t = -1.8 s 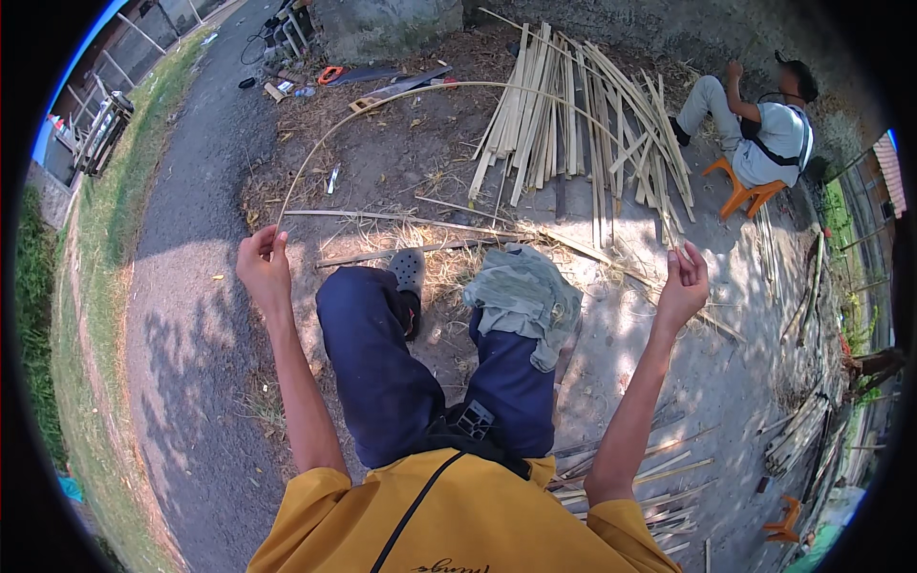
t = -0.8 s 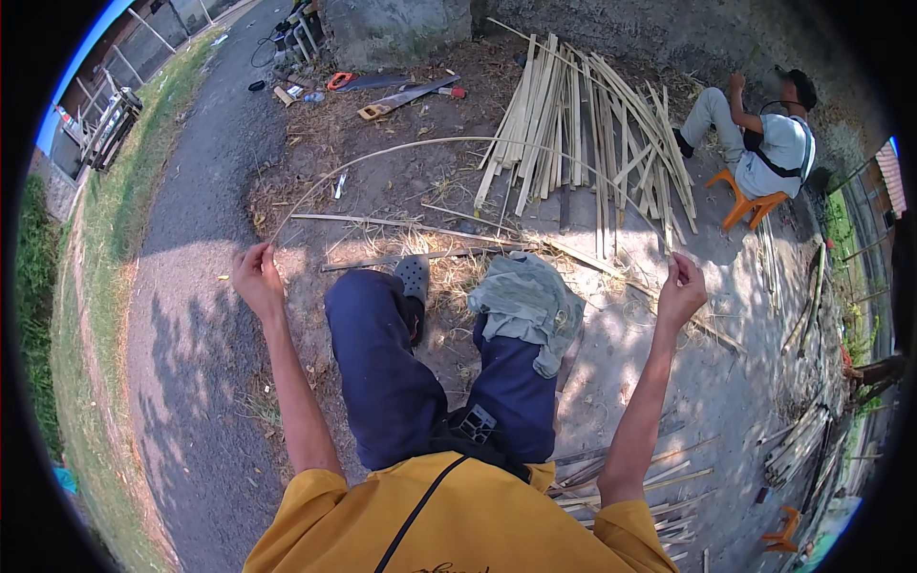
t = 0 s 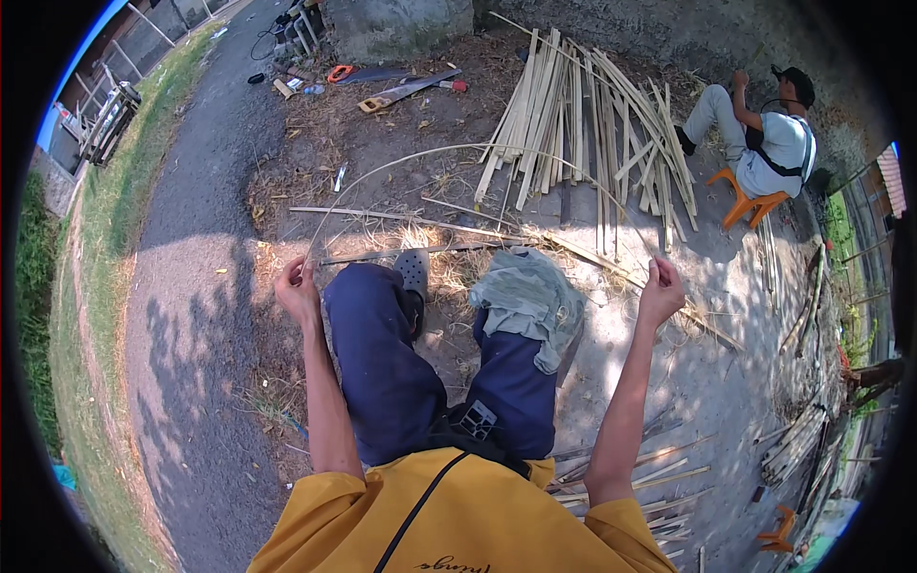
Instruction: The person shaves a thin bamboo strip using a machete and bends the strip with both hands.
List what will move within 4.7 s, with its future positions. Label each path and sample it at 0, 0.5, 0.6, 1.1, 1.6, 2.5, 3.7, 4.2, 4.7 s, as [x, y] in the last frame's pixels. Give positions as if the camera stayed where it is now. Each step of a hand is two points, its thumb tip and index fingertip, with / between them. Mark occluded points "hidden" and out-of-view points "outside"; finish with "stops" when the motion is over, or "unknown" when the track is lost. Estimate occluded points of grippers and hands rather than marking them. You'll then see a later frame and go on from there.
thin bamboo strip: [484, 145] [485, 143] [485, 143] [485, 142] [488, 141] [514, 323] [485, 330] [539, 303] [550, 301]
left hand: [309, 260]/[301, 255] [306, 255]/[301, 252] [306, 253]/[301, 251] [307, 251]/[302, 250] [302, 250]/[296, 248] [306, 328]/[285, 298] [430, 325]/[406, 323] [469, 325]/[465, 328] [486, 333]/[485, 338]
right hand: [654, 258]/[658, 253] [656, 261]/[659, 256] [657, 263]/[661, 257] [656, 263]/[659, 256] [658, 264]/[661, 257] [739, 314]/[739, 308] [715, 310]/[716, 299] [543, 391]/[562, 393] [537, 397]/[555, 400]

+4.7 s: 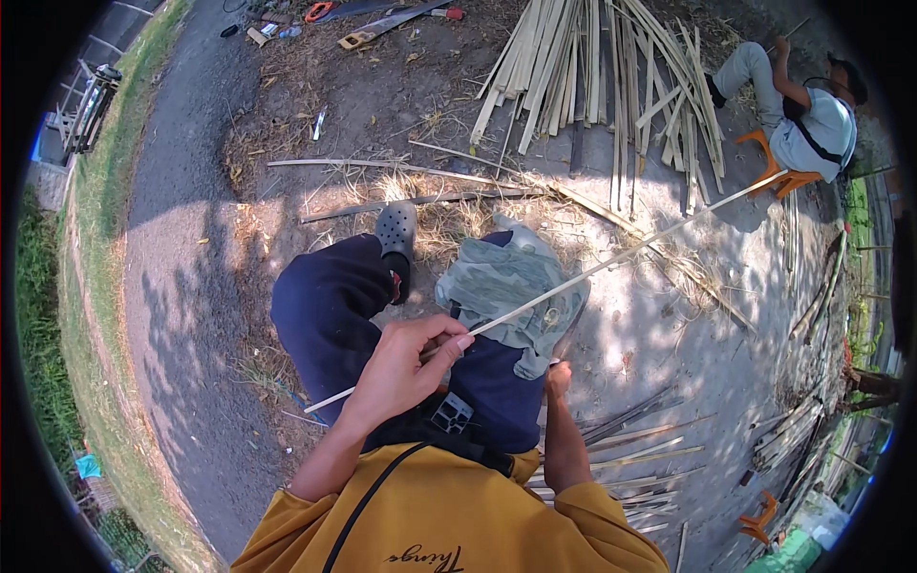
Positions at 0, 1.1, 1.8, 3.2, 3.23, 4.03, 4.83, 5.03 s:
thin bamboo strip: [545, 297] [551, 279] [543, 280] [536, 295] [535, 295] [530, 295] [502, 322] [519, 307]
machete: [569, 329] [475, 266] [461, 269] [469, 256] [468, 257] [452, 268] [473, 245] [458, 260]
left hand: [461, 336]/[461, 340] [482, 328]/[485, 326] [487, 327]/[493, 325] [473, 344]/[477, 346] [474, 345]/[478, 346] [471, 346]/[472, 343] [439, 374]/[439, 373] [442, 377]/[444, 373]
right hand: [538, 357]/[557, 361] [525, 352]/[554, 341] [508, 342]/[544, 332] [507, 340]/[541, 328] stops

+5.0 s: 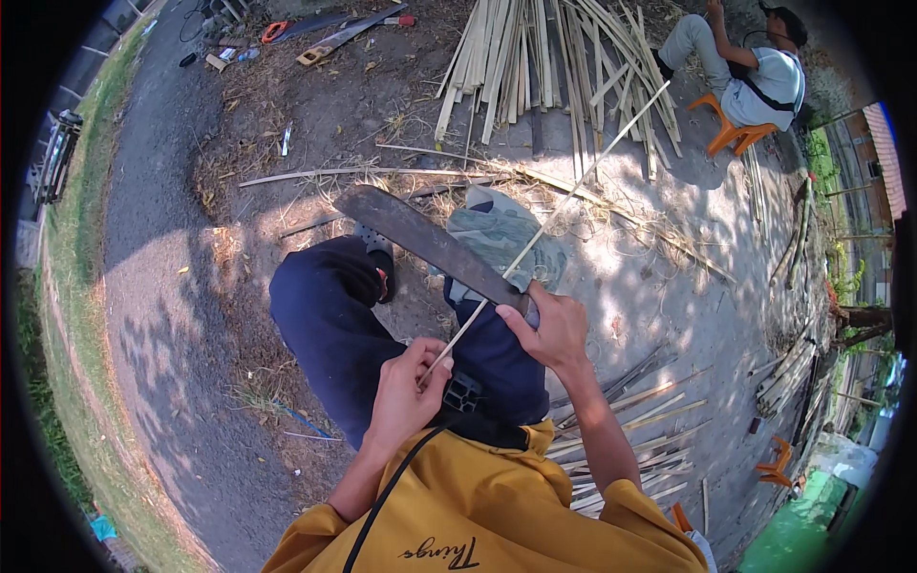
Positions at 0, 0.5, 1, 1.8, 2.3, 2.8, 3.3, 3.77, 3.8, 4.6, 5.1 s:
thin bamboo strip: [507, 274] [512, 266] [513, 256] [508, 261] [466, 316] [455, 325] [398, 345] [371, 312] [380, 310] [124, 205] [195, 130]
machete: [437, 249] [440, 260] [430, 245] [430, 242] [440, 231] [448, 221] [473, 203] [631, 203] [650, 208] [614, 146] [617, 133]
grey-green cloth: [504, 241] [504, 241] [504, 241] [504, 241] [504, 241] [504, 241] [504, 241] [504, 241] [504, 241] [528, 248] [490, 245]
left hand: [446, 354]/[446, 350] [473, 306]/[472, 307] [478, 294]/[481, 296] [476, 301]/[486, 305] [422, 375]/[434, 378] [378, 417]/[388, 420] [245, 489]/[250, 488] [211, 467]/[217, 470] [210, 464]/[216, 467] [147, 437]/[144, 422] [180, 367]/[191, 380]
right hand: [498, 305]/[528, 292] [508, 320]/[533, 307] [494, 300]/[528, 295] [490, 294]/[524, 284] [493, 288]/[527, 278] [495, 282]/[526, 275] [509, 271]/[533, 271] [617, 280]/[583, 298] [631, 283]/[594, 300] [551, 252]/[573, 263] [556, 235]/[581, 238]

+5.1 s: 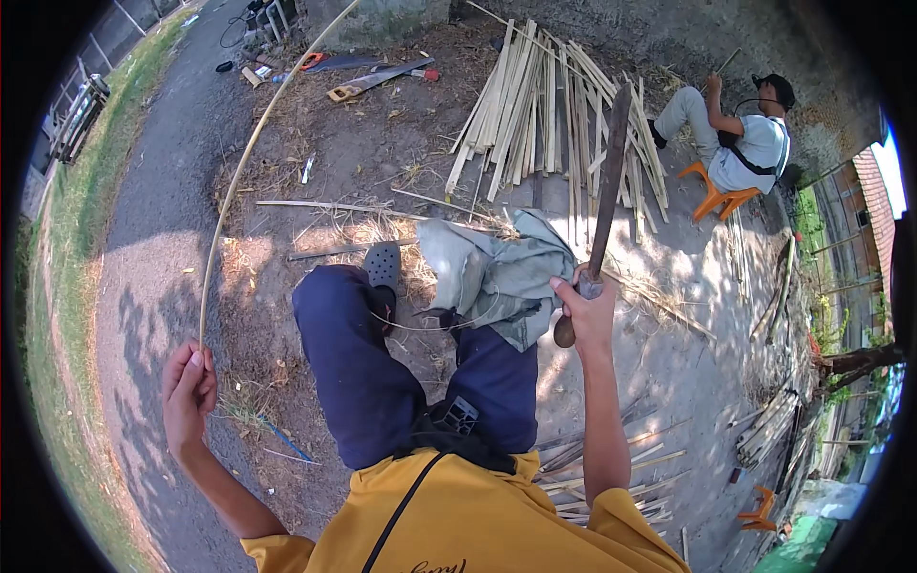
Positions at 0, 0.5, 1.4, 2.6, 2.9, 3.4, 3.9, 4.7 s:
thin bamboo strip: [255, 132] [439, 139] [538, 265] [523, 278] [510, 294] [436, 366] [420, 351] [532, 271]
machete: [609, 193] [558, 241] [464, 265] [449, 283] [452, 278] [463, 267] [476, 271] [456, 272]
grey-green cloth: [502, 275] [521, 283] stops
left hand: [193, 347]/[200, 362] [291, 329]/[297, 353] [481, 320]/[482, 340] [474, 332]/[473, 347] [448, 363]/[448, 377] [323, 464]/[323, 479] [269, 454]/[272, 472] [484, 329]/[484, 341]
right hand: [553, 276]/[574, 280] [542, 303]/[557, 309] [513, 323]/[539, 322] [496, 330]/[526, 321] [499, 324]/[529, 318] [505, 319]/[533, 316] [529, 349]/[545, 338] [506, 323]/[532, 321]

